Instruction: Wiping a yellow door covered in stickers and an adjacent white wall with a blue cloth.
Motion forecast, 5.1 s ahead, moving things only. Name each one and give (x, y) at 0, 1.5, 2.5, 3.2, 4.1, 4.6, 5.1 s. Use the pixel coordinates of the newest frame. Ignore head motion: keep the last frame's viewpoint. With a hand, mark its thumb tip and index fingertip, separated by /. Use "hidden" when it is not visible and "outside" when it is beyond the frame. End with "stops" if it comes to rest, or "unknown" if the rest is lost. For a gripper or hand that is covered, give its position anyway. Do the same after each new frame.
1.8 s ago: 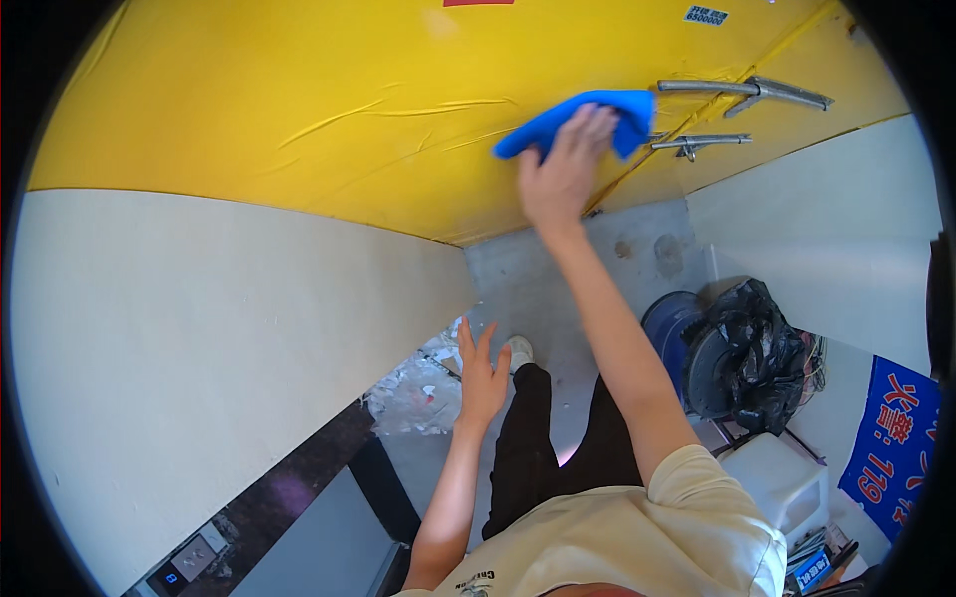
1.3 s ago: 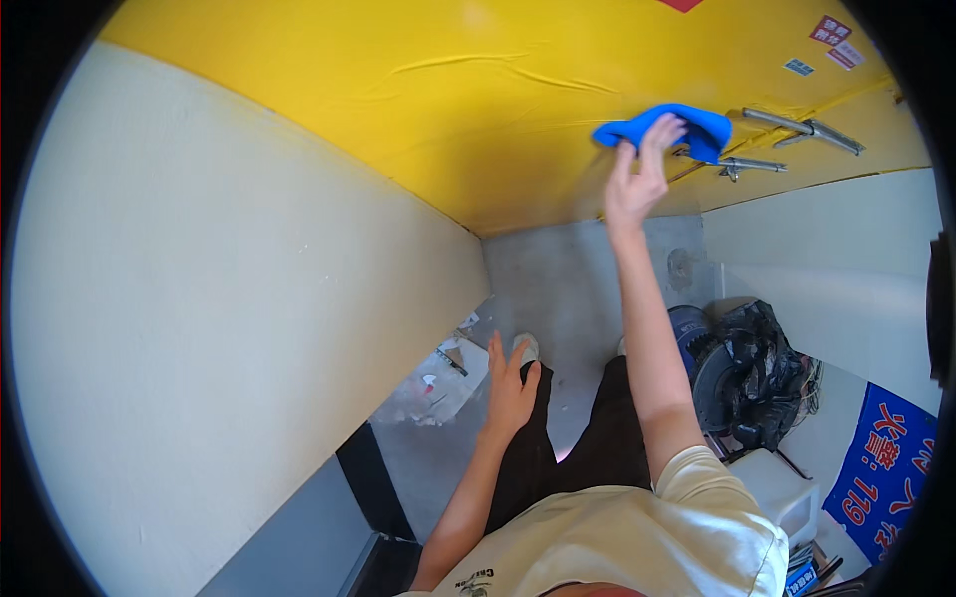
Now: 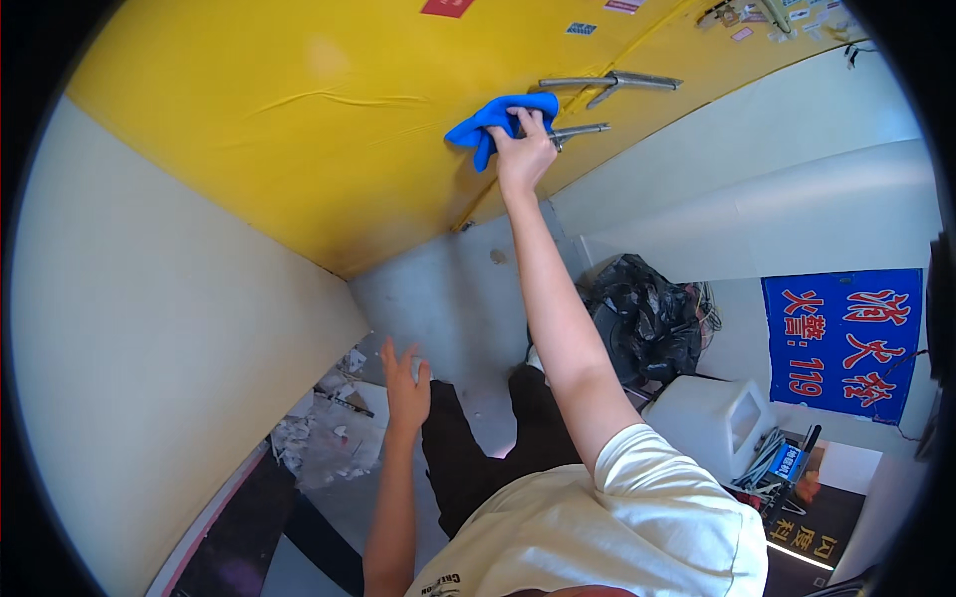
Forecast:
blue cleaning cloth: (499, 124) (632, 99) (525, 116) (585, 123) (694, 101) (547, 18) hidden
left hand: (424, 365)/(414, 346) (534, 313)/(516, 300) (410, 274)/(402, 257) (422, 294)/(418, 278) (389, 328)/(365, 310) outside unknown
right hand: (492, 122)/(511, 112) (629, 95)/(639, 95) (533, 106)/(549, 101) (601, 113)/(612, 118) (705, 97)/(711, 91) (552, 9)/outside unknown

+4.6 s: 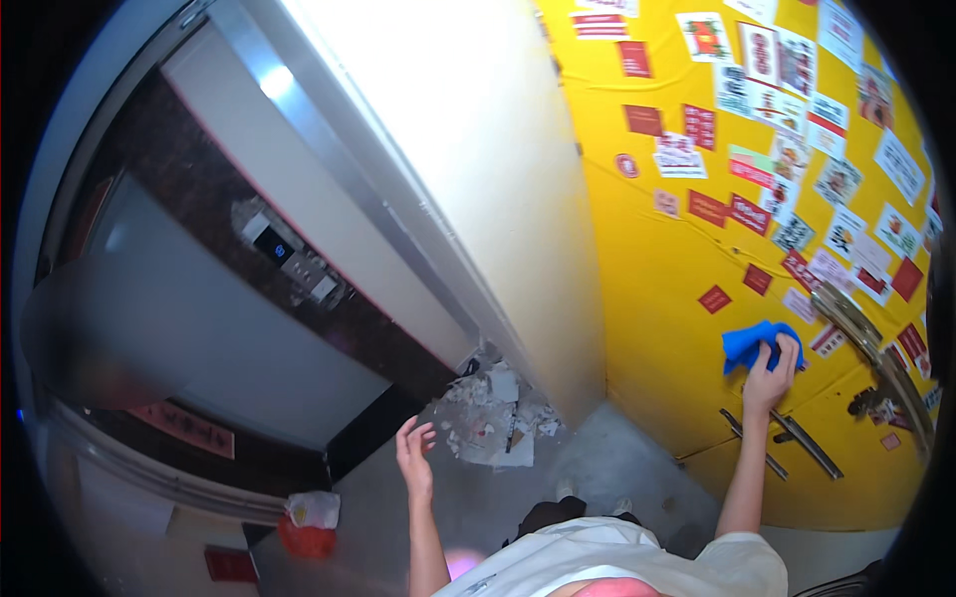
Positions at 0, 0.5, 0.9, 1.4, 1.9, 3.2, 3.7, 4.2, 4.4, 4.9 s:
blue cleaning cloth: (760, 345) (538, 162) (538, 159) (509, 186) (512, 156) (479, 194) (518, 172) (513, 260) (530, 254) (487, 218)
left hand: (413, 431)/(415, 418) (483, 312)/(444, 276) (529, 288)/(469, 265) (510, 269)/(451, 257) (561, 197)/(500, 165) (533, 219)/(466, 193) (545, 214)/(515, 169) (541, 292)/(511, 260) (555, 292)/(527, 257) (522, 255)/(487, 225)
right hand: (768, 341)/(778, 334) (530, 136)/(540, 127) (529, 167)/(542, 140) (493, 216)/(487, 178) (542, 173)/(520, 143) (526, 212)/(499, 197) (556, 178)/(535, 162) (537, 265)/(521, 254) (559, 265)/(539, 251) (518, 234)/(492, 212)

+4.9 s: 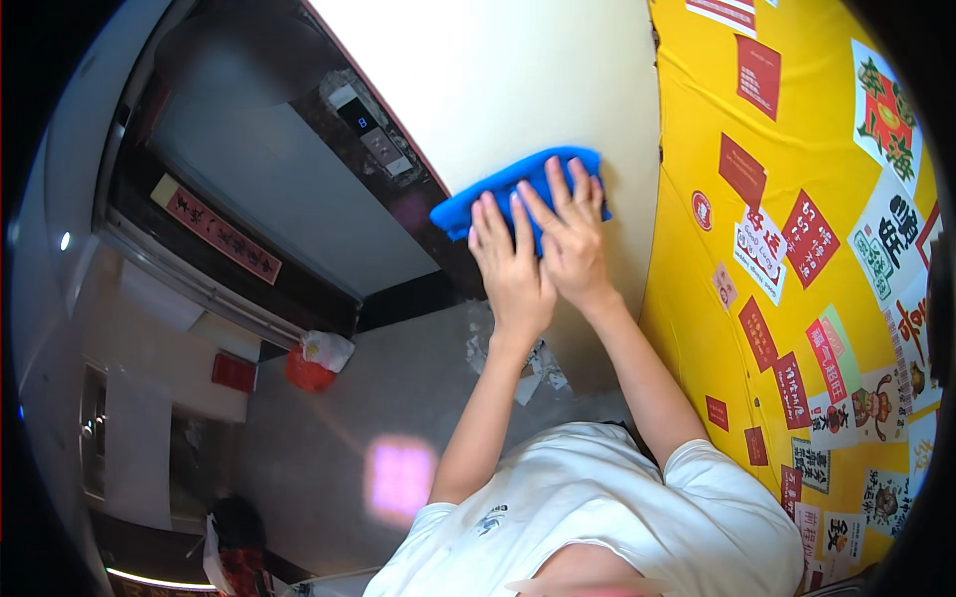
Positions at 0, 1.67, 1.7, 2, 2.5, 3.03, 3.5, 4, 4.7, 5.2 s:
blue cleaning cloth: (520, 191) (584, 293) (591, 297) (608, 293) (602, 251) (588, 286) (568, 216) (589, 294) (629, 298) (625, 321)
left hand: (545, 244)/(516, 199) (583, 333)/(580, 304) (589, 337)/(588, 308) (612, 331)/(605, 298) (606, 310)/(602, 268) (584, 358)/(578, 317) (517, 310)/(521, 296) (483, 344)/(485, 337) (439, 301)/(447, 292) (442, 282)/(451, 274)
right hand: (549, 221)/(524, 189) (584, 311)/(583, 287) (589, 315)/(592, 289) (616, 312)/(615, 284) (610, 273)/(610, 239) (588, 303)/(605, 267) (553, 244)/(594, 190) (577, 298)/(605, 284) (667, 258)/(657, 235) (671, 258)/(672, 250)

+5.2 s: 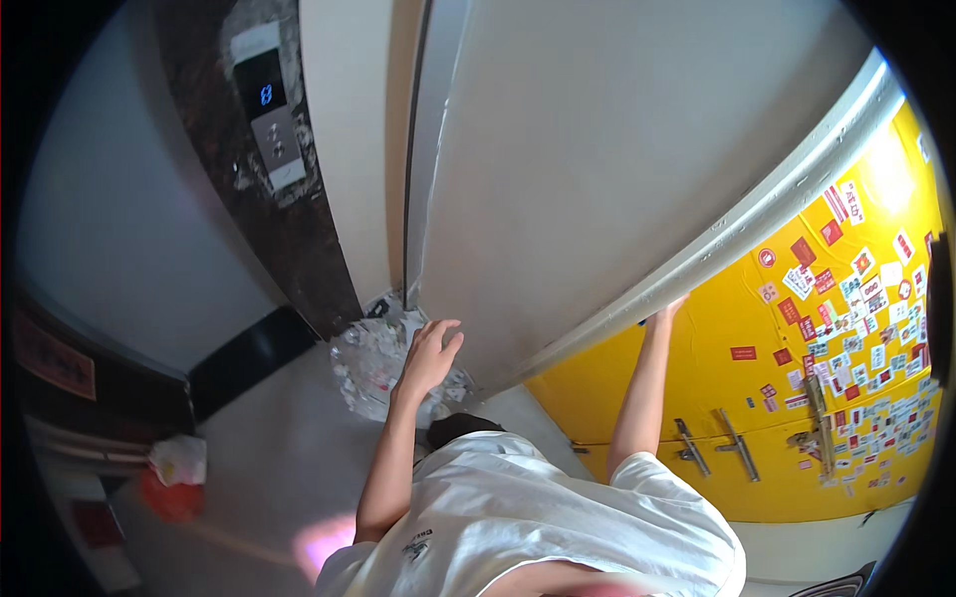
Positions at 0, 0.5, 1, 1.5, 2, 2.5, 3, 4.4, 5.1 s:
blue cleaning cloth: (642, 321) (578, 363) (641, 314) (721, 248) (719, 257) (738, 255) (730, 251) (620, 192) (736, 230)
left hand: (460, 337)/(457, 324) (490, 308)/(494, 300) (524, 276)/(534, 276) (465, 186)/(482, 194) (539, 96)/(541, 57) (568, 133)/(564, 84) (565, 133)/(563, 85) (570, 140)/(576, 97) unknown
right hand: (683, 270)/(671, 261) (605, 343)/(607, 338) (675, 320)/(694, 323) (742, 238)/(775, 259) (734, 246)/(756, 242) (729, 238)/(744, 242) (719, 245)/(767, 264) (591, 181)/(611, 159) (719, 265)/(740, 247)

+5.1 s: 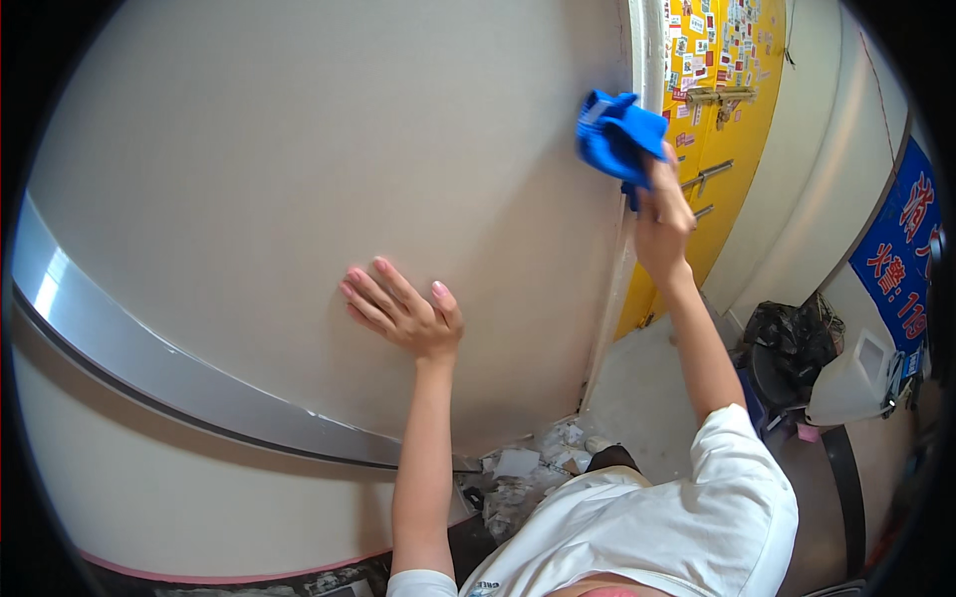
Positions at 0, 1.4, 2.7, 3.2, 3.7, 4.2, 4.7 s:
blue cleaning cloth: (621, 140) (630, 190) (694, 167) (591, 135) (589, 272) (706, 279) (648, 151)
right hand: (648, 178)/(651, 149) (599, 254)/(600, 239) (643, 177)/(640, 173) (549, 183)/(541, 154) (573, 311)/(575, 275) (731, 269)/(714, 259) (635, 205)/(629, 169)

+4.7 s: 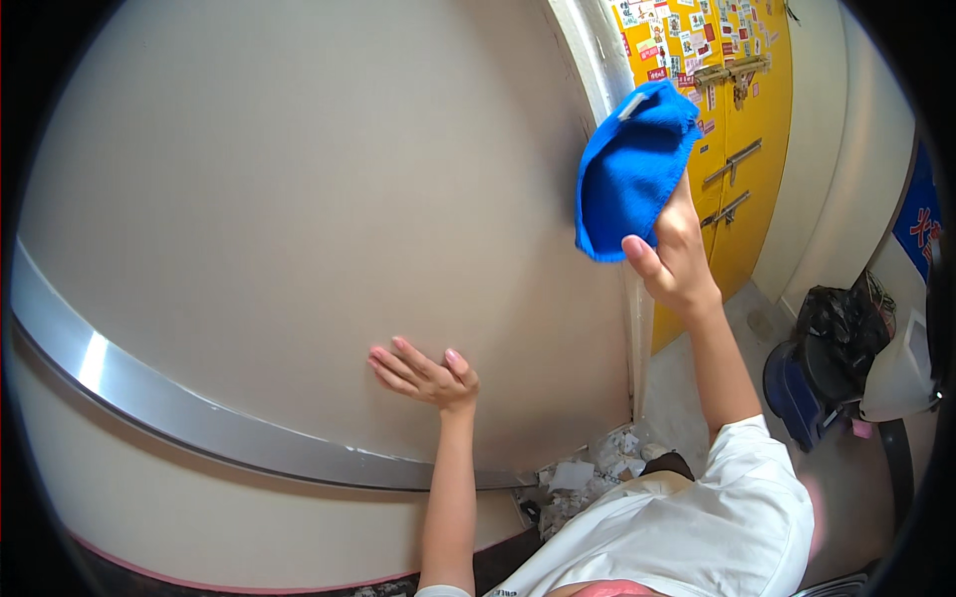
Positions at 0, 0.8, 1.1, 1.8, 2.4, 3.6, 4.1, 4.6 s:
blue cleaning cloth: (635, 169) (561, 119) (563, 152) (471, 203) (478, 235) (640, 235) (639, 304) (621, 227)
right hand: (622, 239)/(620, 192) (546, 107)/(543, 68) (524, 210)/(547, 175) (461, 279)/(396, 231) (462, 301)/(413, 254) (628, 246)/(631, 231) (626, 299)/(631, 278) (601, 234)/(607, 211)

